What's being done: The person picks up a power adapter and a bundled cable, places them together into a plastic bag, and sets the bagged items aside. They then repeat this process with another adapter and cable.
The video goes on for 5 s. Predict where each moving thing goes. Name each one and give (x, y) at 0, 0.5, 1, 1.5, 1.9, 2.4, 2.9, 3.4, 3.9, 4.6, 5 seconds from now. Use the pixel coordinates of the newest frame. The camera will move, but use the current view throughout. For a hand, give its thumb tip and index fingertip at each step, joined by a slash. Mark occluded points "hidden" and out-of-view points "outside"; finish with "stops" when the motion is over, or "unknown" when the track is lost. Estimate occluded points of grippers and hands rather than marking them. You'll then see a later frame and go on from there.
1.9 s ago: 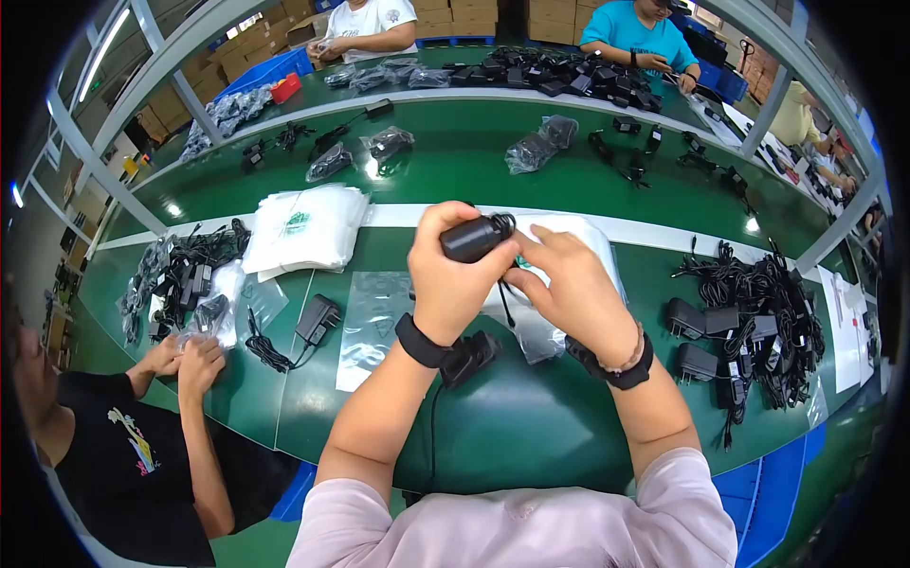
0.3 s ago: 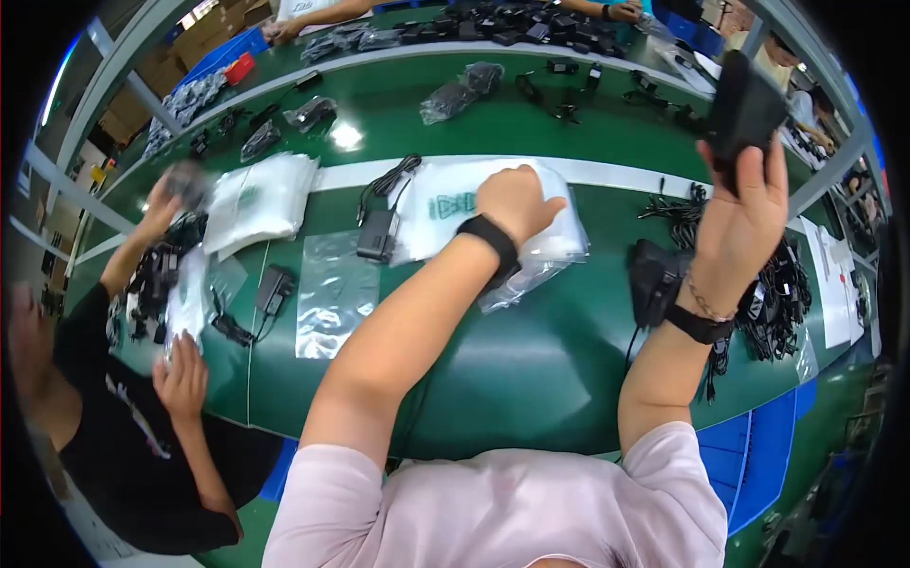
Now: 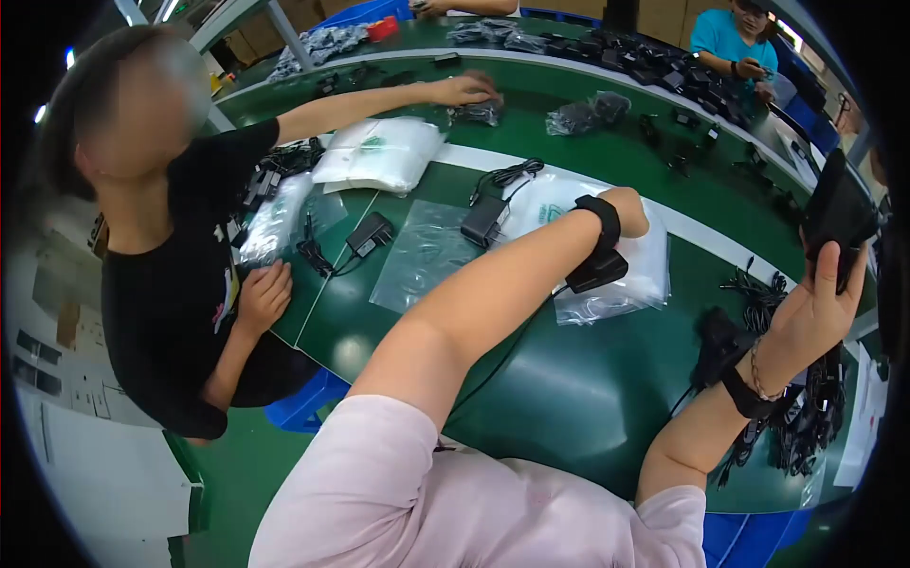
black power adapter with bundled cable: (839, 213) (677, 184) (658, 228) (656, 240) (616, 257) (612, 236) (582, 219) (591, 199) (532, 202) (550, 180) (520, 188)
clear plastic bag: (583, 234) (591, 238) (569, 234) (565, 224) (570, 219) (542, 189) (507, 211) (566, 158) (520, 200) (553, 185) (540, 197)
left hand: (634, 227)/(619, 223) (626, 238)/(596, 230) (607, 276)/(574, 263) (586, 239)/(570, 241) (579, 209)/(578, 207) (587, 238)/(594, 220) (585, 250)/(582, 244) (578, 230)/(566, 228) (592, 241)/(587, 234) (542, 186)/(549, 168) (535, 197)/(543, 182)
right hand: (835, 245)/(854, 225) (705, 197)/(688, 180) (682, 235)/(663, 218) (636, 252)/(660, 219) (603, 275)/(620, 221) (622, 234)/(627, 211) (598, 236)/(610, 202) (611, 211)/(607, 186) (564, 223)/(567, 179) (550, 202)/(575, 165) (549, 221)/(556, 179)

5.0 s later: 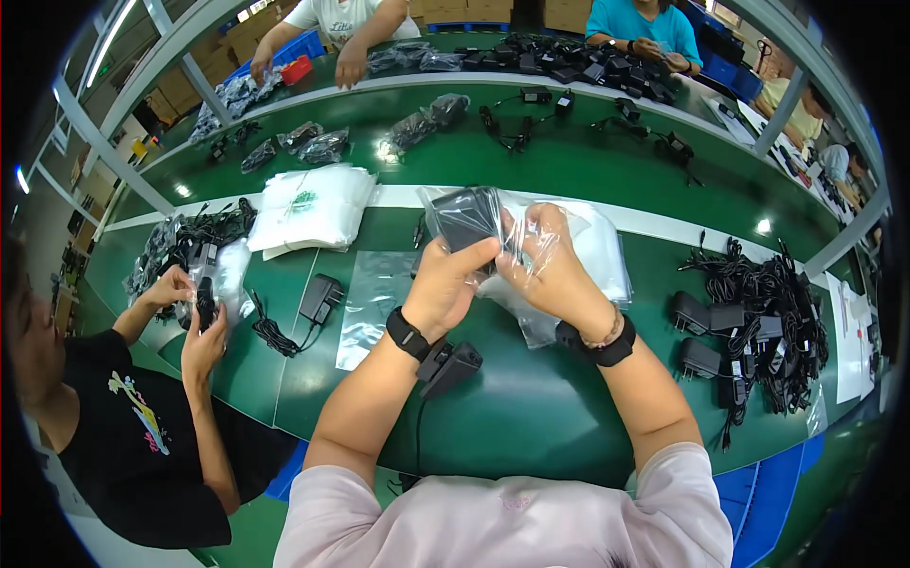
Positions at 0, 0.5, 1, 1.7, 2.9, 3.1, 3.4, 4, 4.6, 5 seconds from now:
black power adapter with bundled cable: (464, 219) (485, 217) (536, 236) (533, 233) (564, 129) stops
clear plastic bag: (486, 227) (507, 202) (548, 218) (532, 214) (564, 129) stops
black power adapter with bundled cable: (675, 148) (675, 148) (675, 148) (675, 148) (675, 148) (675, 148) (675, 148) (675, 148) (670, 230) (645, 341)
left hand: (486, 237)/(491, 218) (480, 225)/(472, 209) (520, 238)/(512, 207) (478, 227)/(458, 248) (293, 237)/(266, 223) (398, 250)/(384, 230) (539, 297)/(541, 268) (521, 322)/(526, 280) (576, 248)/(594, 252) (465, 178)/(540, 185)
right hand: (504, 257)/(504, 213) (533, 232)/(507, 213) (568, 218)/(548, 205) (534, 215)/(503, 200) (559, 187)/(549, 170) (581, 229)/(577, 196) (643, 222)/(645, 200) (615, 147)/(629, 119) (660, 61)/(653, 64) (634, 321)/(638, 298)

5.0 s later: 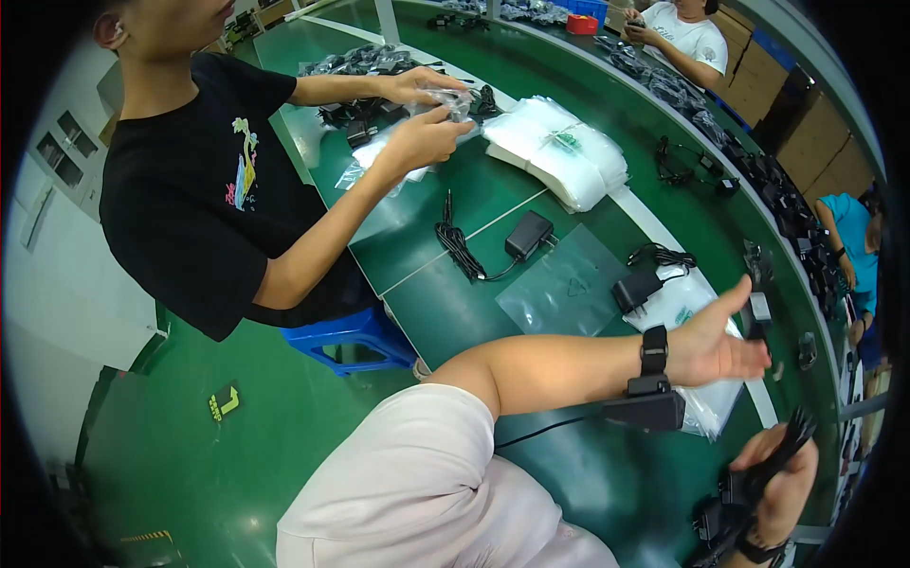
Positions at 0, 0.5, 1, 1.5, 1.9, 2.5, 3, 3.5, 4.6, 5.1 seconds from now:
black power adapter with bundled cable: (761, 476) (765, 313) (743, 330) (716, 311) (742, 328) (764, 361) (736, 440) (748, 381) (842, 433) (827, 411)
clear plastic bag: (690, 315) (690, 315) (690, 315) (690, 315) (690, 315) (690, 315) (690, 315) (690, 315) (685, 341) (686, 329)
left hand: (743, 272)/(764, 319) (776, 348)/(778, 287) (760, 371)/(764, 307) (760, 358)/(759, 301) (758, 366)/(767, 298) (765, 362)/(781, 317) (737, 428)/(758, 423) (755, 415)/(774, 367) (728, 381)/(719, 360) (719, 354)/(715, 349)
right hand: (780, 460)/(773, 448) (798, 390)/(792, 365) (762, 363)/(784, 337) (750, 358)/(777, 328) (737, 369)/(770, 340) (745, 378)/(769, 352) (730, 397)/(734, 374) (769, 395)/(760, 368) (842, 439)/(848, 427) (830, 424)/(838, 413)

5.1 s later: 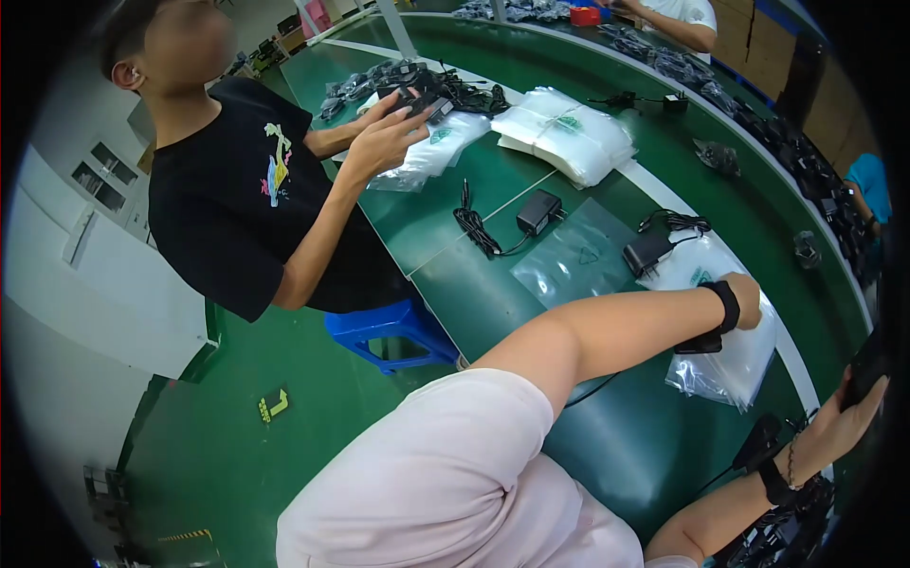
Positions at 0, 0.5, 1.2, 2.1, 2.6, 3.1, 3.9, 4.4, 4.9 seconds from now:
black power adapter with bundled cable: (864, 369) (863, 362) (812, 314) (736, 341) (789, 318) (780, 305) (755, 298) (742, 290) (739, 269)
clear plastic bag: (711, 298) (719, 298) (715, 288) (706, 285) (769, 266) (752, 236) (718, 242) (723, 243) (714, 258)
left hand: (745, 319)/(741, 314) (746, 319)/(740, 314) (758, 346)/(747, 318) (752, 301)/(738, 296) (774, 321)/(767, 311) (773, 280)/(770, 269) (749, 285)/(749, 268) (734, 235)/(722, 233) (745, 303)/(737, 298)
right hand: (868, 380)/(876, 367) (870, 371)/(867, 343) (825, 320)/(815, 307) (738, 349)/(757, 310) (791, 313)/(805, 306) (761, 317)/(803, 285) (740, 298)/(775, 279) (732, 295)/(757, 273) (751, 286)/(759, 268)

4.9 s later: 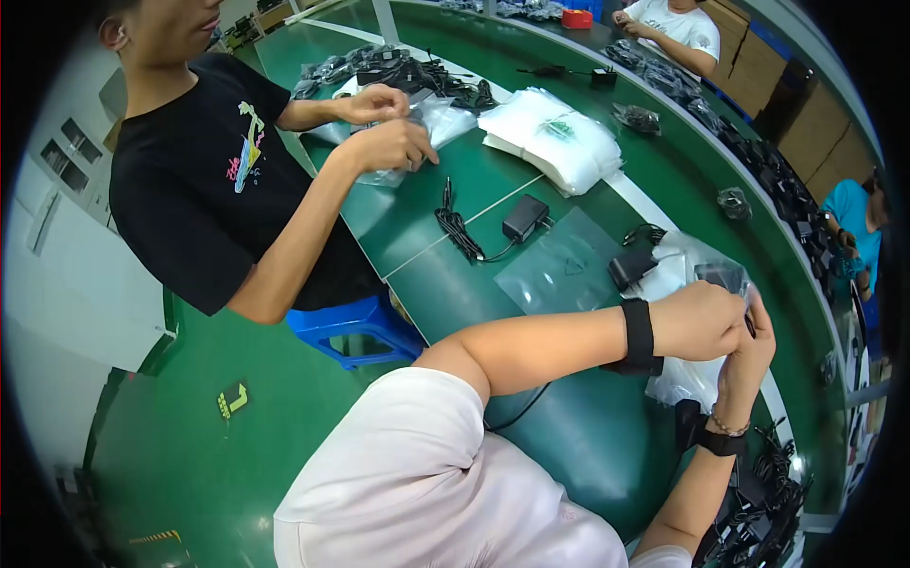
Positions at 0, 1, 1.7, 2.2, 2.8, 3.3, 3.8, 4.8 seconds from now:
black power adapter with bundled cable: (727, 291) (735, 281) (716, 269) (739, 271) (718, 263) (702, 259) (706, 246) (742, 300)
clear plastic bag: (707, 281) (739, 273) (723, 260) (739, 268) (730, 276) (709, 272) (728, 250) (745, 303)
left hand: (734, 327)/(726, 322) (710, 205)/(683, 145) (710, 271)/(697, 241) (718, 296)/(714, 272) (727, 285)/(724, 257) (713, 284)/(714, 267) (697, 250)/(697, 238) (717, 290)/(712, 264)
right hand: (736, 309)/(745, 292) (721, 298)/(742, 267) (709, 301)/(737, 276) (732, 302)/(752, 280) (714, 306)/(733, 282) (700, 301)/(724, 267) (721, 302)/(727, 290) (734, 304)/(723, 294)

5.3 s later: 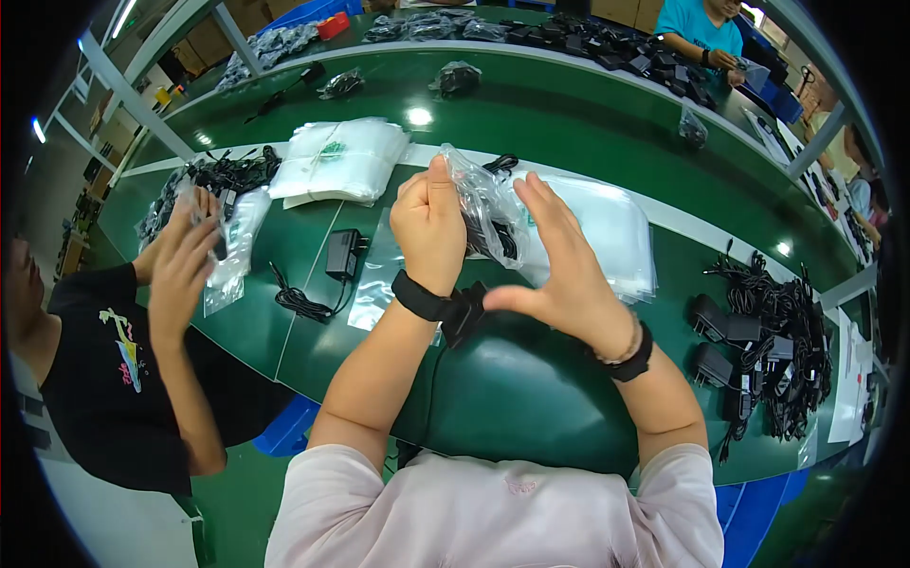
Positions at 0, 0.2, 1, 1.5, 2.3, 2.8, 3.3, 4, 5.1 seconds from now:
black power adapter with bundled cable: (483, 220) (507, 219) (627, 86) (608, 106) stops
clear plastic bag: (482, 209) (508, 209) (627, 86) (608, 106) stops
black power adapter with bundled cable: (708, 315) (708, 315) (708, 315) (708, 315) (754, 235) (471, 155) (528, 196) (529, 195) (506, 236)
left hand: (446, 165)/(461, 201) (452, 173)/(474, 209) (492, 214)/(484, 198) (493, 221)/(487, 202) (693, 254)/(684, 180) (473, 113)/(455, 99) (563, 216)/(532, 173) (557, 217)/(528, 176) (549, 252)/(510, 202)
right hand: (515, 238)/(521, 215) (543, 217)/(535, 199) (628, 109)/(620, 99) (679, 168)/(668, 141) (801, 237)/(767, 198) (598, 255)/(565, 209) (570, 210)/(578, 176) (581, 224)/(600, 176) (557, 236)/(529, 216)

